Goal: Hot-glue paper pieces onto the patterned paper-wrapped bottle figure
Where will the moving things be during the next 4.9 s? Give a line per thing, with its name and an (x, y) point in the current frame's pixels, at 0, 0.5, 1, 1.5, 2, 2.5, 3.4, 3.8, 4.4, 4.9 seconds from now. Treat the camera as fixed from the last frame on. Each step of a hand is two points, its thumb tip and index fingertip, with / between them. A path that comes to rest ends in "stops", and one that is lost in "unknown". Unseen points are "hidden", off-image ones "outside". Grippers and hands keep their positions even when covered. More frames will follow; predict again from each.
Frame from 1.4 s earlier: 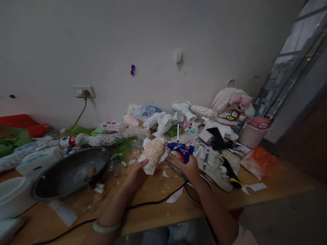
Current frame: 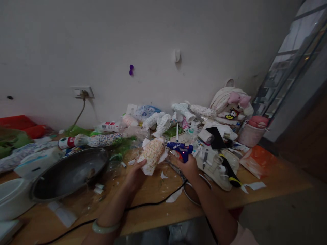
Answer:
patterned paper-wrapped bottle figure: (152, 154) (145, 149) (132, 147) (112, 148) (117, 150) (121, 146) (131, 145) (135, 145) (141, 146) (146, 149)
blue hot glue gun: (182, 148) (185, 148) (173, 153) (154, 162) stops
white paper piece: (174, 196) (174, 196) (174, 196) (174, 196) (174, 196) (174, 196) (167, 198) (161, 162) (167, 151) (168, 154)
left hand: (147, 160)/(150, 150) (136, 154)/(142, 149) (124, 155)/(128, 148) (101, 159)/(118, 149) (104, 164)/(123, 149) (112, 160)/(121, 147) (128, 158)/(131, 150) (136, 158)/(138, 151) (144, 159)/(142, 150) (148, 162)/(143, 149)
right hand: (176, 158)/(179, 159) (177, 155)/(180, 158) (172, 160)/(174, 158) (157, 172)/(161, 168) unknown

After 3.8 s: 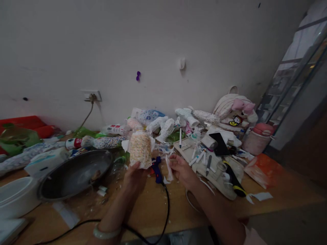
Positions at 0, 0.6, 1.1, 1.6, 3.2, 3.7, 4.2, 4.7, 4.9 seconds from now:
patterned paper-wrapped bottle figure: (140, 148) (145, 150) (150, 153) (154, 155) (159, 158) stops
white paper piece: (169, 167) (171, 156) (172, 159) (171, 162) stops
left hand: (140, 162)/(142, 155) (148, 164)/(146, 154) (152, 166)/(147, 153) (155, 169)/(148, 156) (158, 173)/(153, 157) (159, 174)/(152, 158) stops
right hand: (169, 164)/(170, 160) (173, 159)/(172, 157) (173, 160)/(170, 164) (172, 159)/(172, 169) (173, 163)/(172, 171) (173, 163)/(171, 170) stops

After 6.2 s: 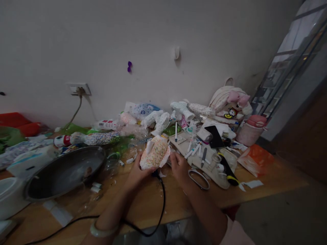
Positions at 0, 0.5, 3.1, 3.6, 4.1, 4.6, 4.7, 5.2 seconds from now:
white paper piece: (166, 157) (167, 161) (165, 152) (166, 152) (166, 152) (160, 150) (160, 149) hidden
right hand: (171, 153)/(170, 162) (172, 153)/(171, 159) (160, 161)/(161, 166) (161, 161)/(164, 167) (160, 161)/(164, 168) (165, 155)/(164, 166) (162, 157)/(162, 164) (155, 162)/(158, 162)

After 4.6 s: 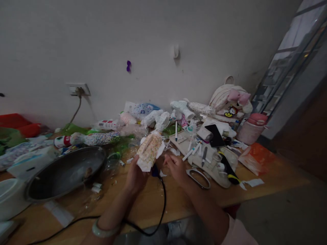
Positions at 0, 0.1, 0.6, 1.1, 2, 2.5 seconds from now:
patterned paper-wrapped bottle figure: (150, 150) (149, 150) (150, 149) (147, 151) (139, 153) (147, 152)
left hand: (141, 154)/(147, 149) (140, 154)/(147, 149) (151, 164)/(154, 154) (152, 169)/(152, 157) (154, 166)/(151, 157) (153, 170)/(155, 161)
right hand: (165, 154)/(165, 166) (162, 156)/(162, 164) (156, 161)/(158, 162) (157, 161)/(160, 167) (155, 166)/(156, 154) (154, 168)/(153, 158)

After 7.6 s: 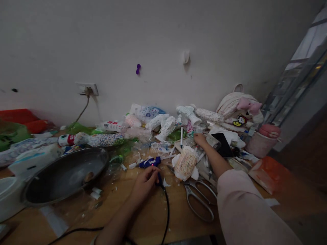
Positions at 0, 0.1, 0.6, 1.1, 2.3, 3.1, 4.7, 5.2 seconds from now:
patterned paper-wrapped bottle figure: (185, 163) (185, 163) (185, 163) (185, 163) (201, 146) (159, 195) (134, 166) (135, 168)
left hand: (158, 170)/(160, 173) (158, 170)/(160, 173) (158, 173)/(161, 175) (157, 176)/(160, 176) (156, 171)/(157, 169) (152, 177)/(158, 182) (124, 161)/(135, 151) (126, 161)/(136, 151)
right hand: (191, 134)/(190, 136) (193, 133)/(191, 136) (196, 138)/(194, 140) (198, 139)/(195, 138) (210, 139)/(211, 134) (177, 180)/(173, 169) (227, 186)/(223, 172) (234, 185)/(221, 178)

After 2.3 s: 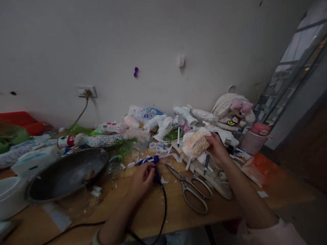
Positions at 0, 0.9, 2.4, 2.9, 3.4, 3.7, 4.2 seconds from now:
patterned paper-wrapped bottle figure: (196, 144) (157, 190) (133, 164) stops
left hand: (154, 169)/(155, 167) (150, 173)/(156, 178) (124, 160)/(134, 151) (126, 160)/(135, 150) (124, 159)/(134, 150) stops
right hand: (204, 137)/(205, 133) (173, 175)/(170, 166) (221, 181)/(218, 169) (227, 180)/(216, 174) (218, 174)/(213, 163) (204, 176)/(200, 165) (202, 161)/(200, 154)

